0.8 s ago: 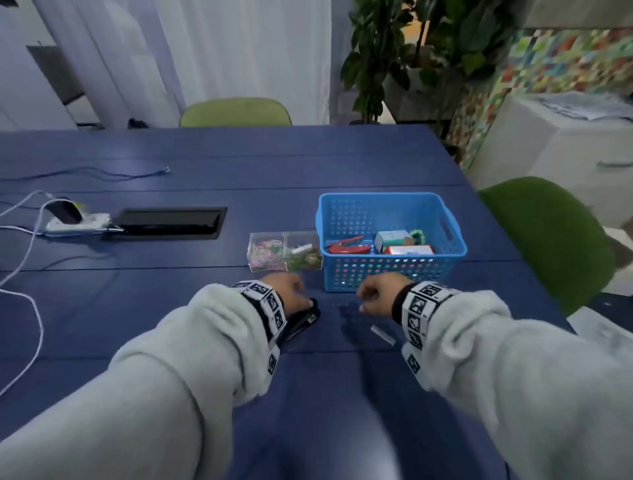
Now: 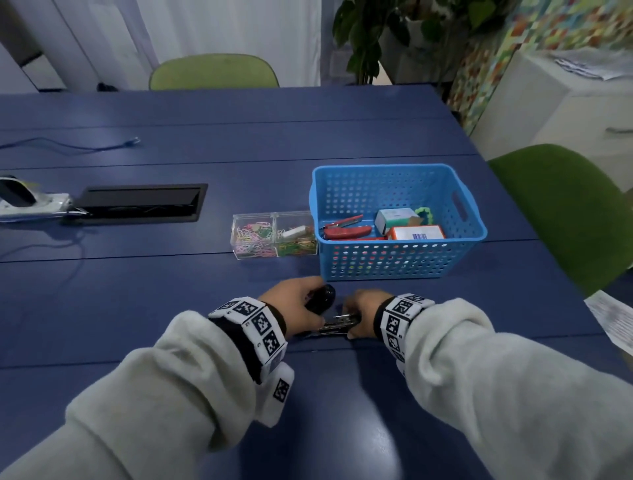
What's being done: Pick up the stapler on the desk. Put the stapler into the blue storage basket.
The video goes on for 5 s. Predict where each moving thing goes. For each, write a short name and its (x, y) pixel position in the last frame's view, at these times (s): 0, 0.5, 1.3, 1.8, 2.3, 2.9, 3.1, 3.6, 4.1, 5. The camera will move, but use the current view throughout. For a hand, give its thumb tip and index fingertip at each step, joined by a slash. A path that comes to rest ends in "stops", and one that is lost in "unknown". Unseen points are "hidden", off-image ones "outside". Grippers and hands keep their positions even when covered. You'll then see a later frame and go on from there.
black stapler: (326, 317) (309, 321) (343, 323) (342, 329) (334, 328) (311, 326) (308, 323) (337, 314) (356, 320) (367, 294)
silver strip of staples: hidden hidden (384, 324) (373, 301) (345, 325) (345, 324) (344, 322) (350, 318) hidden hidden
left hand: (324, 319)/(326, 298) (266, 322)/(266, 308) (320, 332)/(331, 314) (314, 330)/(330, 319) (315, 333)/(330, 319) (273, 336)/(275, 316) (265, 334)/(269, 313) (330, 321)/(330, 297) (336, 334)/(337, 312) (348, 306)/(348, 291)
right hand: (347, 335)/(347, 319) (356, 339)/(359, 320) (389, 340)/(399, 323) (377, 315)/(378, 311) (349, 327)/(350, 326) (349, 329)/(351, 326) (356, 327)/(355, 320) (356, 327)/(362, 320) (354, 329)/(365, 321) (367, 297)/(358, 283)

